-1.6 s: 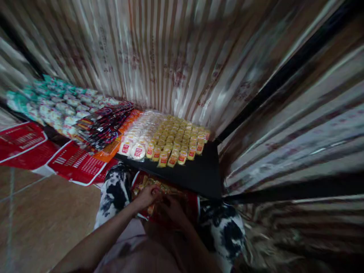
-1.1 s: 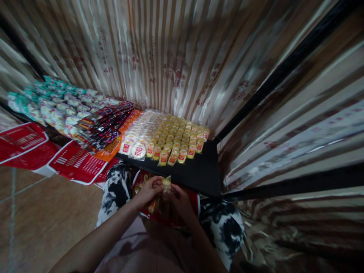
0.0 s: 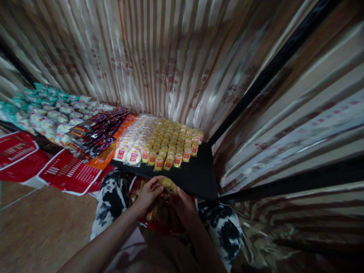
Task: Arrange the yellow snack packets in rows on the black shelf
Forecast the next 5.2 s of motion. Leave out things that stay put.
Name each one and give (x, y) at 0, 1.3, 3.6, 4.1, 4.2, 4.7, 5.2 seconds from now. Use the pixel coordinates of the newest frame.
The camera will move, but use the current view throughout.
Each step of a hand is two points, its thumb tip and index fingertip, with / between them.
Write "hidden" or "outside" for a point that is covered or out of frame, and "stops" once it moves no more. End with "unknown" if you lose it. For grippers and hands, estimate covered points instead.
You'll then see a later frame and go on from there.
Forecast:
yellow snack packet: (168, 184) (184, 178) (195, 148) stops
yellow snack packet: hidden hidden hidden hidden hidden (156, 194) (172, 184)
left hand: (166, 188)/(166, 179) (182, 181)/(179, 170) unknown
right hand: (177, 188)/(172, 186) (186, 180)/(186, 175) (155, 207)/(150, 200) (159, 199)/(158, 196) (160, 197)/(159, 195) (165, 198)/(162, 197) (177, 193)/(176, 185)

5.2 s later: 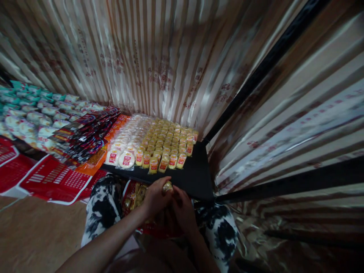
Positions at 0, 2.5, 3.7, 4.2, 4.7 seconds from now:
yellow snack packet: (167, 187) (190, 152) stops
left hand: (168, 191)/(171, 178) (178, 199)/(185, 193) (149, 195)/(150, 189) unknown
right hand: (172, 197)/(172, 188) (184, 184)/(182, 178) unknown

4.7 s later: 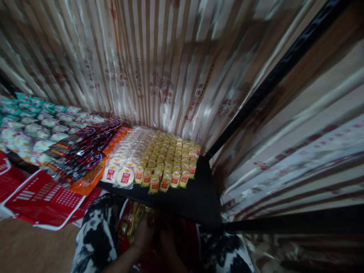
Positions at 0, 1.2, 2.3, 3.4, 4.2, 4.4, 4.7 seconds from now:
yellow snack packet: (152, 218) (191, 201) (191, 176) stops
yellow snack packet: hidden hidden hidden hidden (145, 215) (148, 217) (153, 224)
left hand: (152, 223)/(154, 220) (184, 218)/(183, 202) (186, 202)/(189, 186) (147, 231)/(149, 227) (145, 224)/(147, 217) (144, 225)/(147, 215) unknown
right hand: (155, 218)/(154, 217) (193, 208)/(193, 200) (193, 179)/(196, 174) unknown

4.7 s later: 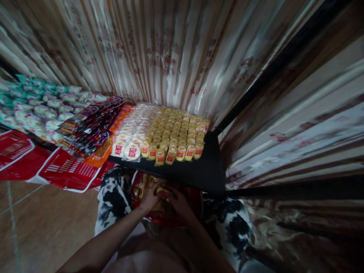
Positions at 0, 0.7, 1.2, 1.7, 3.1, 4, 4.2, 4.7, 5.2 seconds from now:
yellow snack packet: (162, 190) (193, 184) (211, 166) hidden (208, 129) stops
right hand: (167, 193)/(165, 187) (193, 191)/(194, 184) (216, 168)/(216, 162) unknown

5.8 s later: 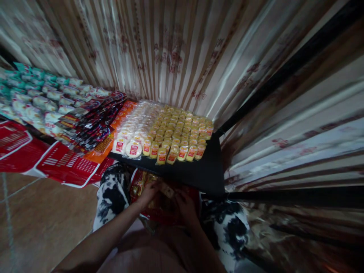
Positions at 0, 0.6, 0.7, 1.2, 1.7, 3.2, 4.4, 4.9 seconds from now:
yellow snack packet: (166, 190) (175, 189) (180, 190) (193, 191) (195, 191) (211, 139) stops
left hand: (161, 186)/(162, 184) (168, 193)/(170, 185) (170, 194)/(173, 187) (182, 195)/(185, 194) (191, 191)/(209, 188) (208, 163)/(212, 159) (166, 200)/(172, 200) (144, 194)/(146, 190)
right hand: (177, 193)/(174, 191) (187, 197)/(183, 195) (191, 197)/(186, 194) (200, 194)/(203, 186) (194, 196)/(191, 187) (212, 139)/(212, 136) (183, 189)/(177, 189) (162, 200)/(160, 201)

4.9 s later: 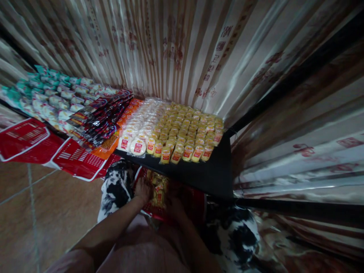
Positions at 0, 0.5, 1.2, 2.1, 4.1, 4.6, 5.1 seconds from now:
yellow snack packet: hidden (161, 193) (168, 196) (227, 161) (219, 141) stops
left hand: (148, 192)/(150, 188) (159, 197)/(161, 185) (166, 198)/(172, 187) (228, 179)/(230, 166) unknown
right hand: (165, 199)/(163, 200) (166, 192)/(162, 192) (176, 203)/(178, 196) (226, 163)/(232, 156) (171, 192)/(166, 191) (158, 201)/(155, 200) (162, 200)/(158, 199)

